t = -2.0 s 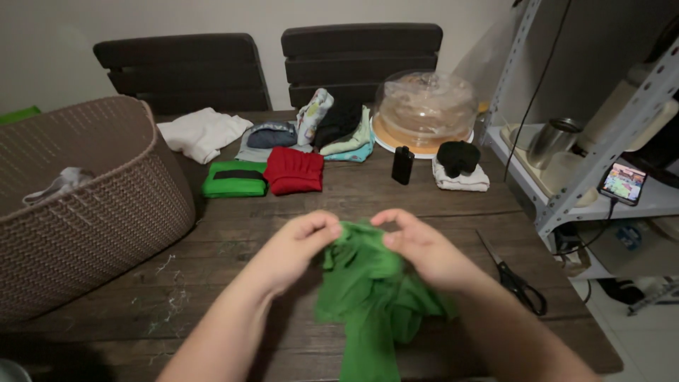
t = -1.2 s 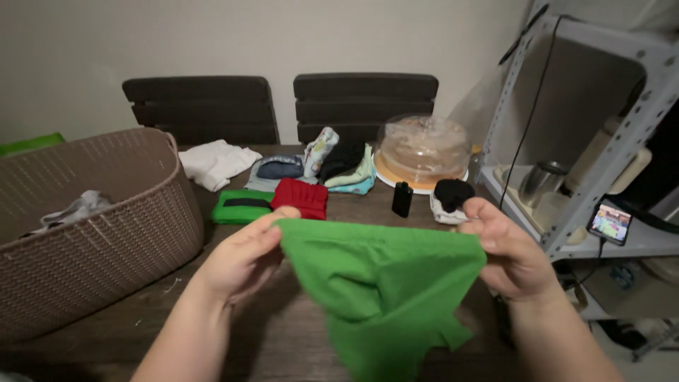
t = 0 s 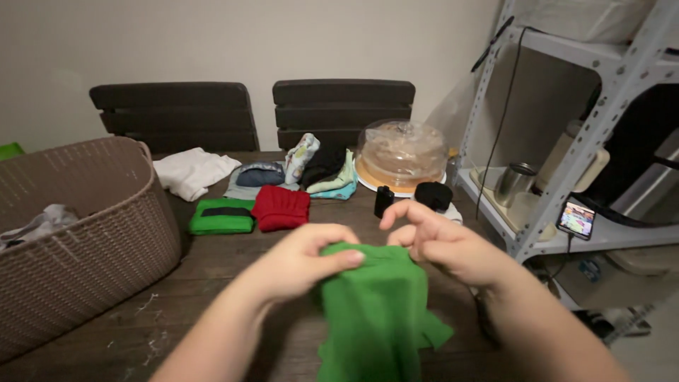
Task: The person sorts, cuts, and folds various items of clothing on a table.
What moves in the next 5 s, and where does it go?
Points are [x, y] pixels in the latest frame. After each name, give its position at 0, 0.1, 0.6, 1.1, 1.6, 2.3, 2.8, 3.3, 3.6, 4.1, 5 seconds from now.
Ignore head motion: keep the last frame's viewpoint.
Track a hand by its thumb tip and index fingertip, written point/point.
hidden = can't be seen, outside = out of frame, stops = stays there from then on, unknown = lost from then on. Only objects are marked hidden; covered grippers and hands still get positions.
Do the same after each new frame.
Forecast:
green pants: [377, 316] [372, 314] [364, 313] [368, 319] [369, 298] [459, 220] [592, 360] outside outside outside outside
left hand: [359, 259]/[362, 261] [335, 257]/[337, 260] [295, 254]/[302, 237] [311, 261]/[316, 258] [255, 215]/[259, 220] [216, 95]/[182, 30] [179, 101]/outside unknown
right hand: [411, 255]/[388, 229] [417, 252]/[398, 226] [434, 265]/[418, 232] [428, 257]/[412, 231] [463, 229]/[448, 201] [624, 91]/[591, 74] unknown

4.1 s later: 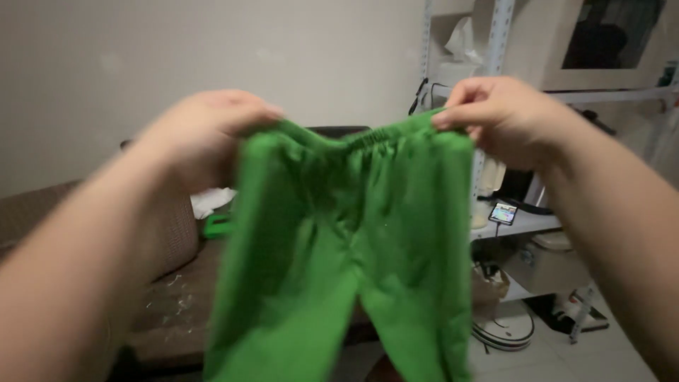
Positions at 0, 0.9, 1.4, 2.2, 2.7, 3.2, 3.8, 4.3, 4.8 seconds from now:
green pants: [350, 255] [347, 278] [367, 264] [342, 255] [365, 250] [412, 229] [399, 227] [425, 214] [398, 241]
left hand: [276, 109]/[280, 119] [357, 201]/[357, 162] [345, 204]/[311, 190] [337, 136]/[339, 100] [364, 208]/[319, 165] [319, 272]/[313, 267] [371, 282]/[361, 240] [365, 350]/[374, 341] [263, 272]/[260, 269]
right hand: [438, 118]/[444, 117] [394, 160]/[399, 137] [413, 140]/[419, 121] [389, 144]/[361, 93] [332, 112]/[350, 103] [436, 66]/[444, 74] [584, 225]/[583, 226] [650, 312]/[648, 314] unknown

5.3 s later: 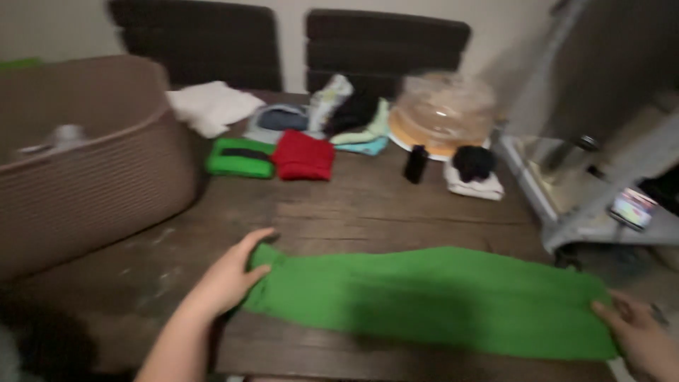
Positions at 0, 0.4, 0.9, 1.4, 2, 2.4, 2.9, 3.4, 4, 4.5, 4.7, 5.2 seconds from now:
green pants: [435, 299] [429, 314] [424, 312] [409, 301] [411, 301] [387, 302] [378, 304] [414, 319] [401, 315] [419, 319] [419, 317] [424, 313]
left hand: [269, 268]/[267, 231] [272, 265]/[268, 233] [439, 266]/[439, 254] [462, 325]/[479, 309] [470, 363]/[490, 322] [478, 371]/[478, 321] [414, 360]/[424, 319] [272, 285]/[251, 277] [261, 290]/[270, 255] [248, 311]/[259, 296] [263, 302]/[259, 285] [304, 288]/[298, 258]
right hand: [597, 301]/[600, 294] [596, 319]/[603, 306] [581, 318]/[584, 298] [608, 330]/[617, 301] [607, 292]/[620, 274] [495, 323]/[499, 296] [464, 332]/[472, 307] [446, 329]/[442, 294] [382, 325]/[378, 281] [376, 321]/[370, 312] [359, 329]/[351, 309] [364, 347]/[353, 309]

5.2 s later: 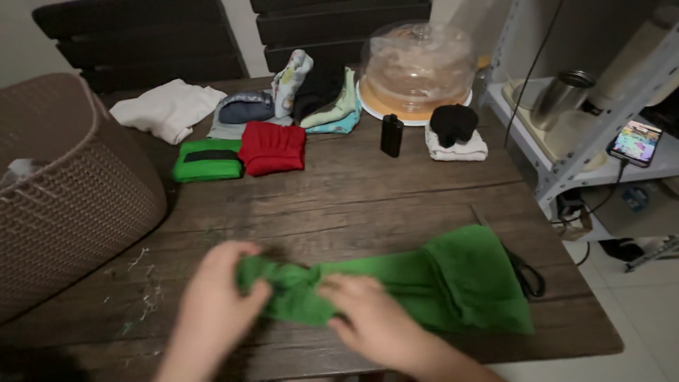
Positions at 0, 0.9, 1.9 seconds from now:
green pants: [393, 286] [420, 279] [398, 289]
left hand: [265, 283]/[254, 254] [313, 278]/[339, 263] [322, 336]/[336, 311]
right hand: [336, 329]/[321, 293] [397, 313]/[404, 267] [365, 352]/[359, 304]

